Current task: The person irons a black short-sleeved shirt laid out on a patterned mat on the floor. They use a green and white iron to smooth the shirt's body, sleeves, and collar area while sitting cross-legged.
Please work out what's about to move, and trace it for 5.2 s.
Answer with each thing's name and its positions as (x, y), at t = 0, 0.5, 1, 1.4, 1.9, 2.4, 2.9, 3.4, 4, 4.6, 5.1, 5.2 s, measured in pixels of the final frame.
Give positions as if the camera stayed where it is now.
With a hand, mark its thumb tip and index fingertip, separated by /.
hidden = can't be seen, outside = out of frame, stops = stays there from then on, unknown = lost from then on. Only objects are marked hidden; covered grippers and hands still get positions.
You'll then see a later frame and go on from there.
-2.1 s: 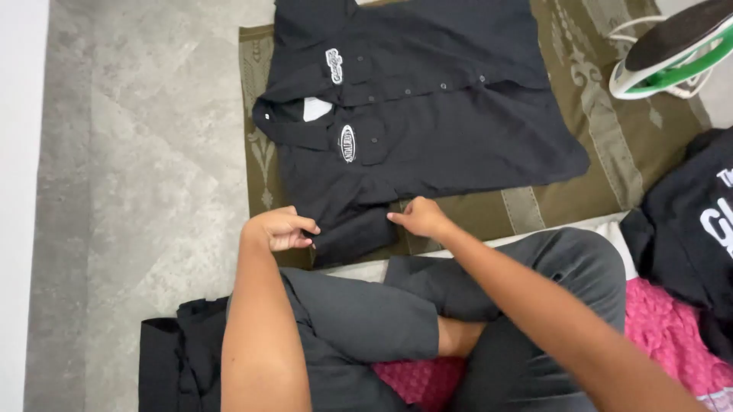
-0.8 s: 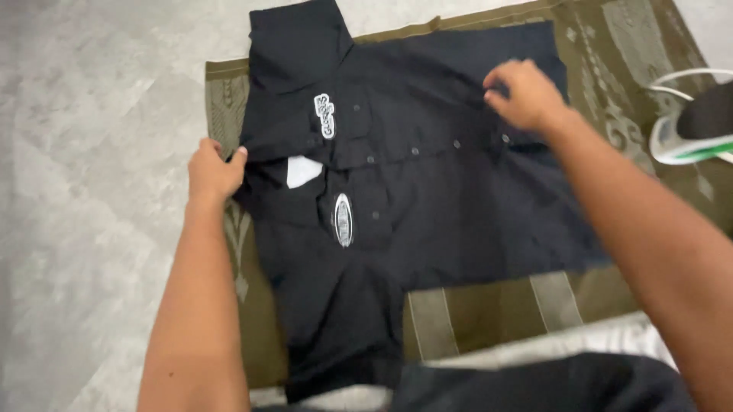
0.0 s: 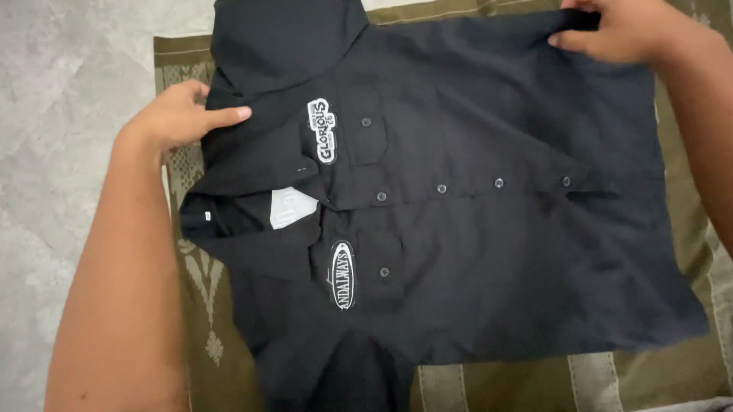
black button-up short-sleeved shirt: (442, 189) (427, 170) (437, 150) (414, 145) (408, 116) stops
left hand: (239, 116)/(214, 101) (140, 72)/(140, 34) (198, 111)/(177, 88) (284, 282)/(268, 291) (311, 255)/(295, 243) (308, 265)/(303, 263) (306, 233)/(301, 236) (303, 242)/(301, 239) (316, 265)/(302, 259) (315, 281)/(294, 287) (426, 227)/(419, 219) (449, 226)/(447, 210)

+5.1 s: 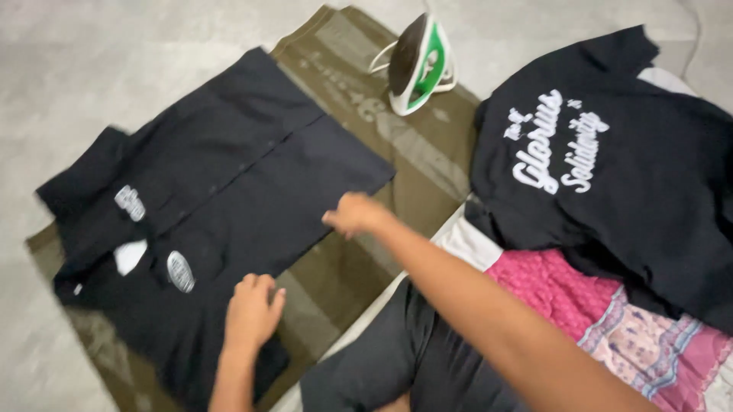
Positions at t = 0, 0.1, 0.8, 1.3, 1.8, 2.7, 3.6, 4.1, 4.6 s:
green and white iron: (419, 64) (419, 64) (396, 94) (394, 95) (351, 110) (211, 272) (204, 271) (195, 270) (196, 269)
left hand: (280, 295)/(271, 292) (300, 281)/(291, 269) (376, 209)/(362, 184) (378, 203)/(364, 174) (381, 202)/(372, 182) (155, 397)/(140, 365) (148, 402)/(134, 371) (146, 401)/(130, 370) (142, 402)/(125, 372)
right hand: (331, 218)/(350, 232) (359, 185)/(374, 191) (416, 61)/(411, 79) (411, 61)/(410, 83) (347, 84)/(364, 94) (164, 299)/(181, 274) (155, 299)/(167, 274) (141, 299)/(154, 274) (140, 299)/(155, 272)

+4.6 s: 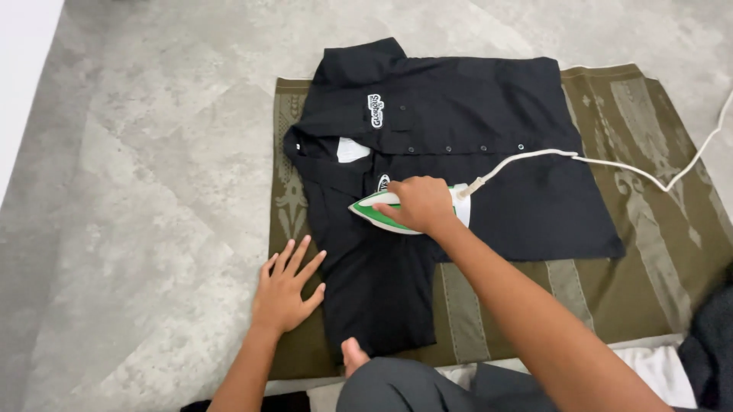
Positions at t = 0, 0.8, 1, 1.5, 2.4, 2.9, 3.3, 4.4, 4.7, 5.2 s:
green and white iron: (412, 209) (410, 206) (410, 207) (418, 201) (414, 208) (407, 216) (431, 210) (447, 209) (449, 203) (446, 191)
left hand: (322, 286)/(325, 254) (331, 291)/(325, 253) (331, 288)/(327, 253) (334, 285)/(331, 245) (330, 295)/(327, 255) (324, 300)/(321, 259) (321, 300)/(321, 262) (314, 215)/(294, 200) (310, 215)/(310, 193) (304, 216)/(304, 193)
right hand: (380, 207)/(393, 192) (385, 204)/(396, 191) (391, 204)/(399, 195) (402, 204)/(404, 192) (387, 211)/(397, 204) (382, 220)/(390, 212) (422, 197)/(431, 196) (455, 198)/(457, 200) (429, 201)/(437, 198) (423, 180)/(427, 176)

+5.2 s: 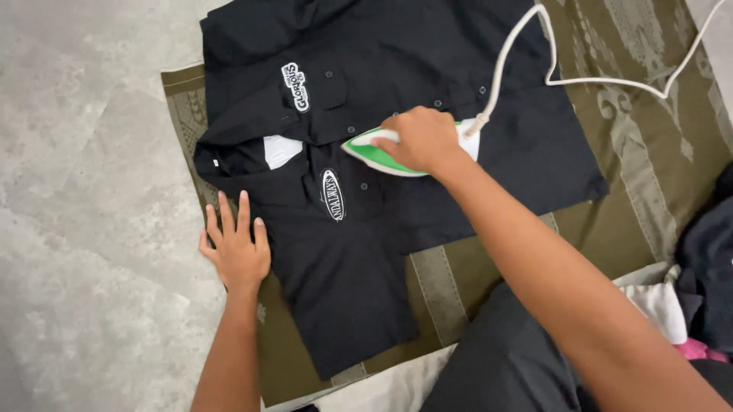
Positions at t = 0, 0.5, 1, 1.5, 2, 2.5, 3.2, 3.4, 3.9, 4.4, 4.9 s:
green and white iron: (412, 147) (397, 151) (435, 145) (467, 135) (546, 127) (579, 118) (604, 98) (608, 95) (628, 85) (615, 90) (490, 171)
right hand: (381, 142)/(387, 131) (366, 148)/(370, 140) (407, 141)/(410, 133) (439, 129)/(445, 121) (518, 130)/(526, 115) (552, 126)/(552, 115) (579, 100)/(583, 86) (582, 101)/(584, 89) (602, 87)/(606, 75) (588, 91)/(593, 79) (452, 172)/(466, 164)

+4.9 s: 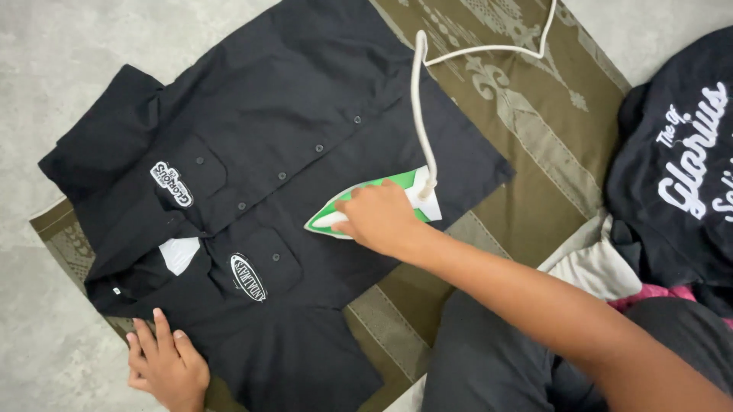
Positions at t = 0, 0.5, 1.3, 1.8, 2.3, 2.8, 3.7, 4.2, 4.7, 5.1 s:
green and white iron: (376, 209) (440, 171) (468, 142) (473, 152) (461, 152) (391, 215) (386, 237) (386, 238) (380, 238) (431, 192)
left hand: (181, 335)/(158, 312) (182, 335)/(162, 312) (181, 339)/(161, 318) (180, 339)/(160, 319) (180, 343)/(157, 321) (180, 342)/(158, 319) (181, 347)/(161, 321) (240, 359)/(221, 331) (241, 360)/(213, 337) (244, 358)/(217, 336)
right hand: (340, 225)/(351, 212) (413, 176)/(414, 162) (454, 111)/(464, 108) (459, 123)/(468, 120) (442, 129)/(447, 122) (375, 255)/(372, 235) (357, 273)/(357, 256) (358, 271)/(361, 254) (355, 271)/(356, 255) (413, 224)/(411, 209)

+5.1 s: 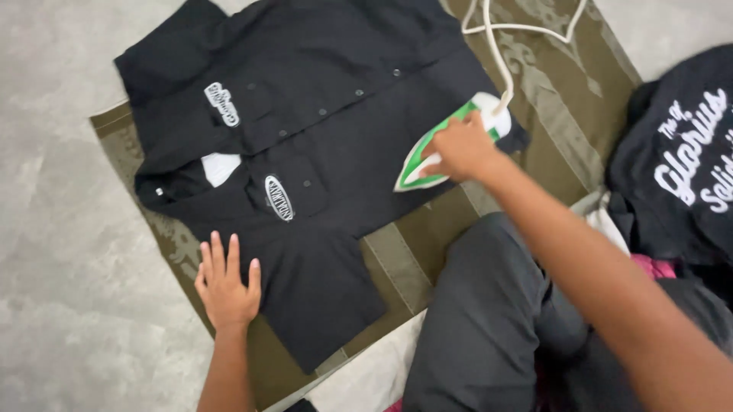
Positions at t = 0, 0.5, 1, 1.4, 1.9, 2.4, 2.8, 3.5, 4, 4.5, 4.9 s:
green and white iron: (451, 144) (457, 158) (479, 144) (425, 170) (419, 181) (417, 180) (469, 149) (474, 134) (476, 118) (470, 110) (469, 95)
right hand: (429, 172)/(429, 159) (428, 184)/(432, 169) (448, 162)/(456, 146) (390, 203)/(396, 190) (383, 208)/(391, 195) (385, 205)/(392, 188) (439, 171)/(452, 151) (438, 124)/(464, 117) (443, 94)/(470, 95) (438, 88)/(465, 94) (441, 67)/(468, 77)

